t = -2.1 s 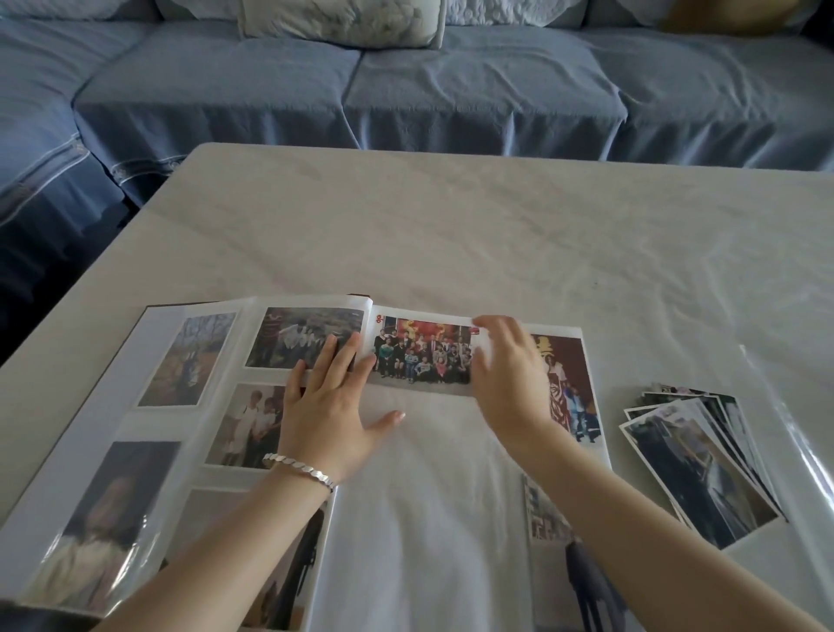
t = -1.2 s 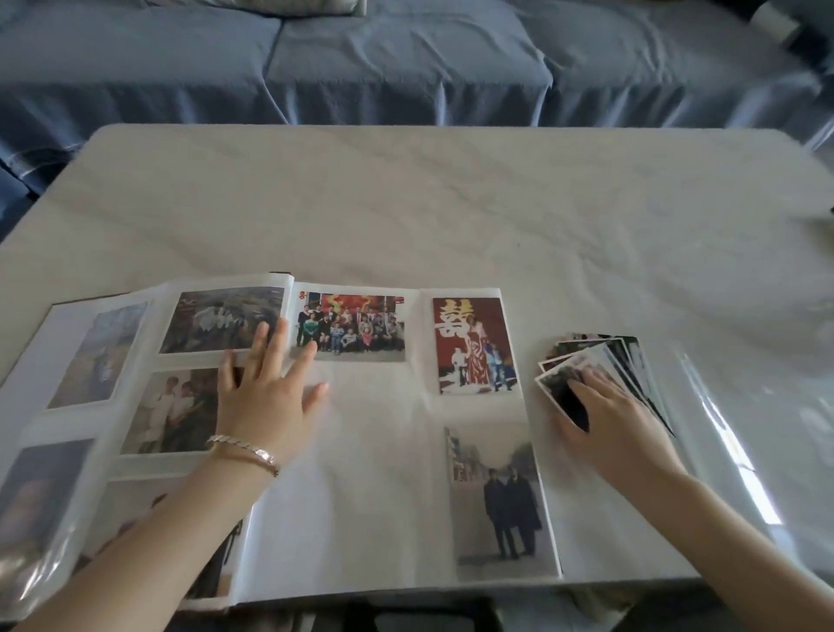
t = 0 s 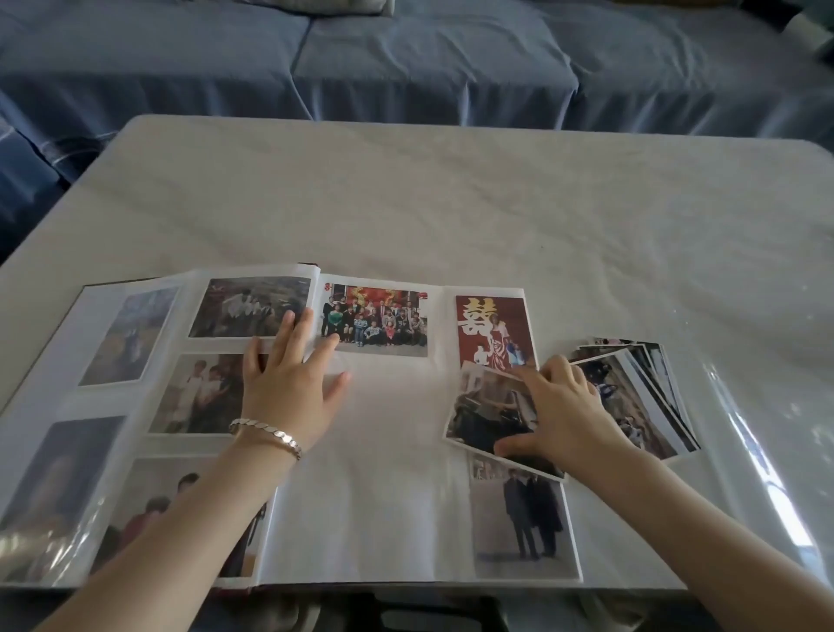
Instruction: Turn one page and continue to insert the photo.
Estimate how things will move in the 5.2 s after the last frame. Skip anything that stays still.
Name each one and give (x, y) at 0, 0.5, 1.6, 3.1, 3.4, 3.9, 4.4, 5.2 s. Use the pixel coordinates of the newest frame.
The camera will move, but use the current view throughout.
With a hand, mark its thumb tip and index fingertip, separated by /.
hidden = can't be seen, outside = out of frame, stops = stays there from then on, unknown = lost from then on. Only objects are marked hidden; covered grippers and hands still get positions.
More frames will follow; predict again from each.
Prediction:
photo of a dark car: (506, 420) (518, 394) (493, 427) (389, 408) (393, 405) (376, 404) stops
left hand: (346, 369)/(337, 331) (346, 366)/(335, 329) (346, 367)/(338, 333) (336, 361)/(339, 331) (330, 358)/(340, 331) (332, 359)/(341, 332) (333, 364)/(340, 335) (356, 373)/(341, 334)
right hand: (482, 438)/(505, 361) (523, 357)/(537, 390) (479, 398)/(469, 393) (443, 404)/(439, 389) (448, 395)/(442, 390) (423, 397)/(430, 402) (427, 415)/(432, 423) (574, 398)/(587, 397)

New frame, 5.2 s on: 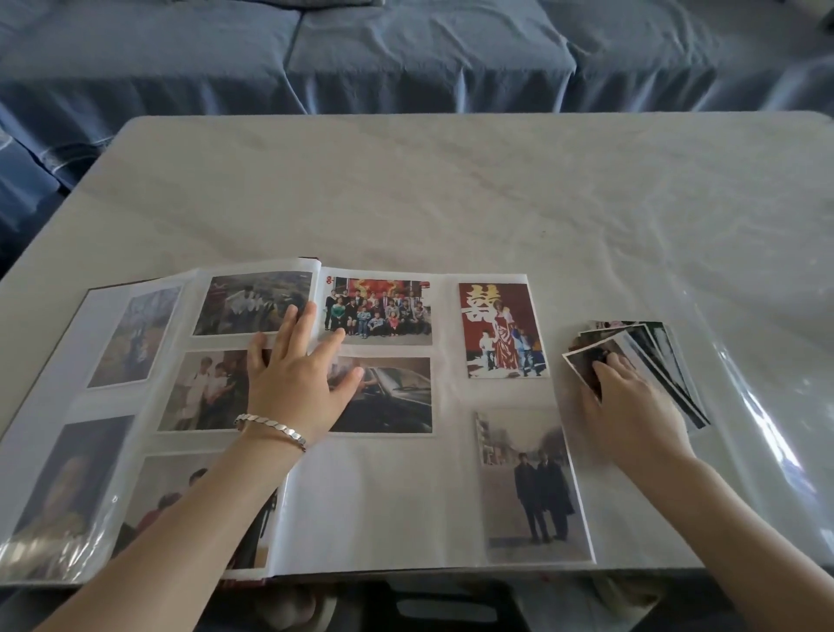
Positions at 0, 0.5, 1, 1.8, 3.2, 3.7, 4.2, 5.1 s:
photo of a group on a hillside: (625, 378) (510, 406) (509, 427) (525, 466) (484, 509) (410, 513) (378, 515) (363, 518)
left hand: (361, 364)/(345, 326) (362, 362)/(344, 321) (356, 374)/(349, 341) (352, 407)/(350, 360) stops
right hand: (582, 381)/(595, 380) (486, 449)/(471, 412) (474, 426)/(500, 354) (495, 410)/(511, 421) (529, 459)/(522, 454) (466, 455)/(462, 447) (440, 476)/(438, 476) (438, 471)/(443, 494)

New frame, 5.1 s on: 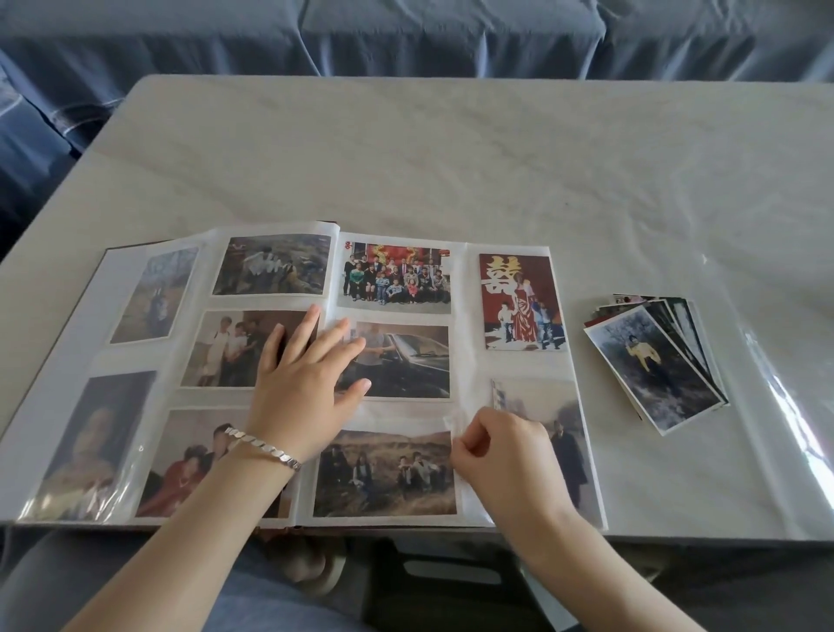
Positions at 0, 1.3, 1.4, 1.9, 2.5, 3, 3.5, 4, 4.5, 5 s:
photo album with plastic sleeve pages: (317, 369) (334, 367) (335, 367) (327, 370) (313, 375) (332, 379) (319, 372) (315, 374) (330, 366) (330, 368)
photo of a group on a hillside: (386, 473) (412, 474) (412, 474) (412, 474) (412, 474) hidden hidden hidden hidden hidden
left hand: (372, 370)/(370, 327) (552, 301)/(514, 315) (561, 308)/(516, 317) (460, 305)/(436, 330) (445, 292)/(422, 301) (122, 313)/(107, 304) (336, 358)/(331, 301) (429, 339)/(432, 323) (534, 310)/(518, 302) (434, 326)/(455, 269)
right hand: (454, 436)/(461, 457) (545, 379)/(563, 350) (544, 380)/(560, 349) (555, 356)/(558, 331) (501, 329)/(488, 306) (376, 369)/(363, 338) (433, 384)/(416, 350) (556, 383)/(565, 351) (518, 376)/(509, 345) (570, 357)/(567, 337)

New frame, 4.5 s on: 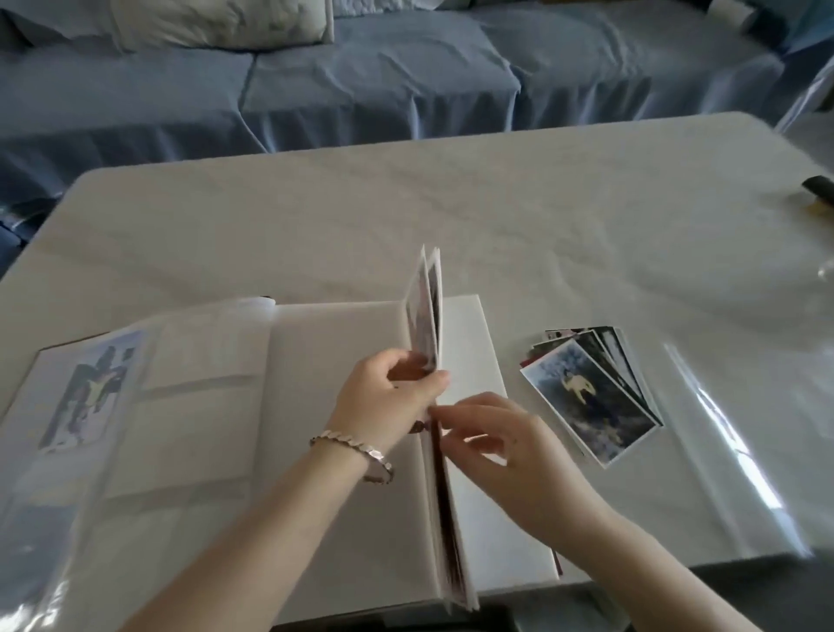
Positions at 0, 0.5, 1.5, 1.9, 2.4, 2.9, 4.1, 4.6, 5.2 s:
photo of a person in a yellow top: (588, 400) (588, 400) (588, 400) (580, 389) (588, 397) (508, 379) (401, 335) (410, 333) (393, 356)
left hand: (452, 366)/(437, 360) (365, 391)/(374, 335) (365, 385)/(355, 391) (395, 416)/(401, 362) (404, 417)/(378, 366) (379, 412)/(355, 358) (375, 414)/(356, 361) (376, 413)/(355, 362) (378, 414)/(353, 370)
right hand: (439, 435)/(419, 409) (491, 407)/(486, 387) (527, 420)/(518, 394) (559, 420)/(580, 377) (578, 396)/(602, 369) (531, 350)/(523, 365) (431, 329)/(423, 332) (446, 332)/(454, 358) (430, 356)/(421, 349)

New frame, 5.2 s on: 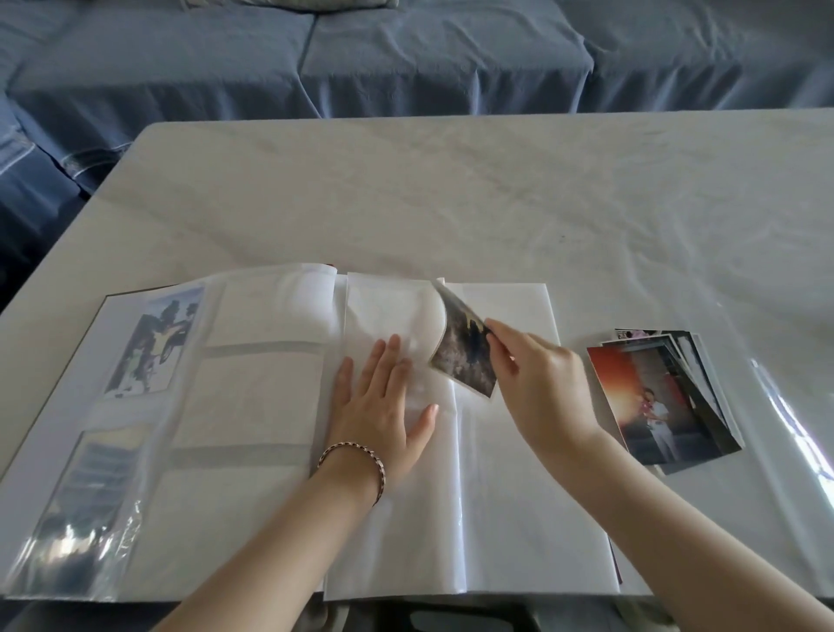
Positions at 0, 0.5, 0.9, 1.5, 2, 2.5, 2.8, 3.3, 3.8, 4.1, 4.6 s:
photo of a person in a yellow top: (464, 340) (456, 341) (500, 320) (522, 313) (523, 324) (483, 313) (458, 335) (440, 334) (443, 333) (412, 333) (389, 338)
left hand: (435, 398)/(410, 350) (433, 396)/(405, 332) (453, 359)/(403, 342) (437, 336)/(431, 352) (443, 348)/(414, 319) (406, 341)/(401, 327) (404, 336)/(400, 350) (406, 371)/(374, 331) (378, 407)/(359, 333) (378, 402)/(362, 339) (377, 399)/(362, 332)
right hand: (501, 344)/(492, 336) (478, 338)/(481, 356) (526, 321)/(524, 333) (544, 319)/(546, 327) (544, 328)/(555, 340) (507, 321)/(522, 349) (485, 336)/(485, 357) (465, 327)/(474, 334) (468, 321)/(477, 329) (454, 328)/(446, 332) (415, 340)/(422, 334)

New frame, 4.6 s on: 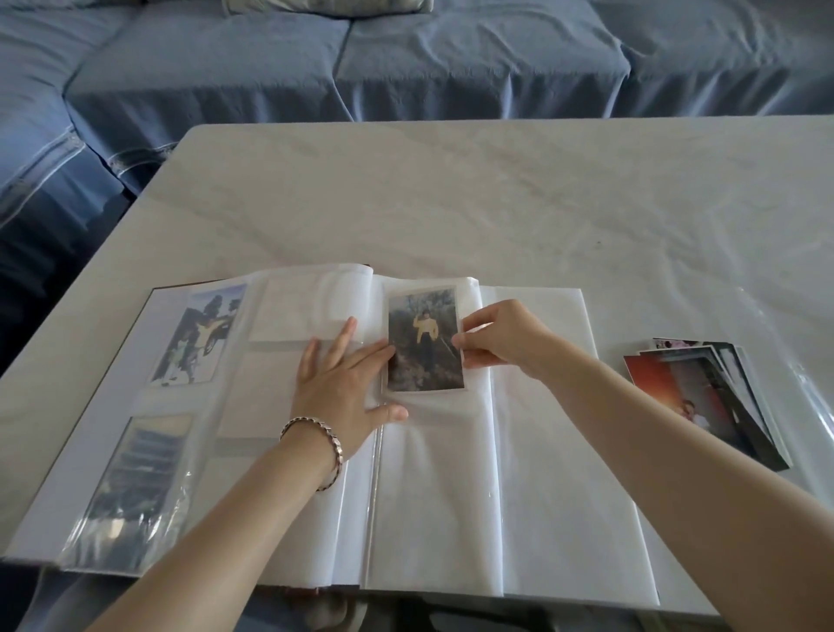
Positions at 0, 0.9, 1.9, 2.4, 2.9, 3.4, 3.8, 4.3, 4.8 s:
red-orange photo of an adult holding a child: (704, 410) (704, 410) (589, 417) (567, 437) (586, 406) (555, 413) (545, 420) (505, 501) (486, 504)
left hand: (411, 399)/(397, 332) (401, 392)/(403, 349) (450, 406)/(459, 375) (488, 457)/(453, 365) (468, 443)/(453, 418) (455, 431)/(446, 444) (455, 430)/(442, 447) (422, 407)/(433, 394) (393, 392)/(412, 366)
right hand: (449, 342)/(457, 337) (479, 353)/(478, 350) (599, 469)/(572, 431) (550, 447)/(592, 389) (588, 416)/(603, 419) (557, 432)/(567, 466) (547, 438)/(552, 469) (501, 507)/(511, 528) (504, 472)/(514, 490)

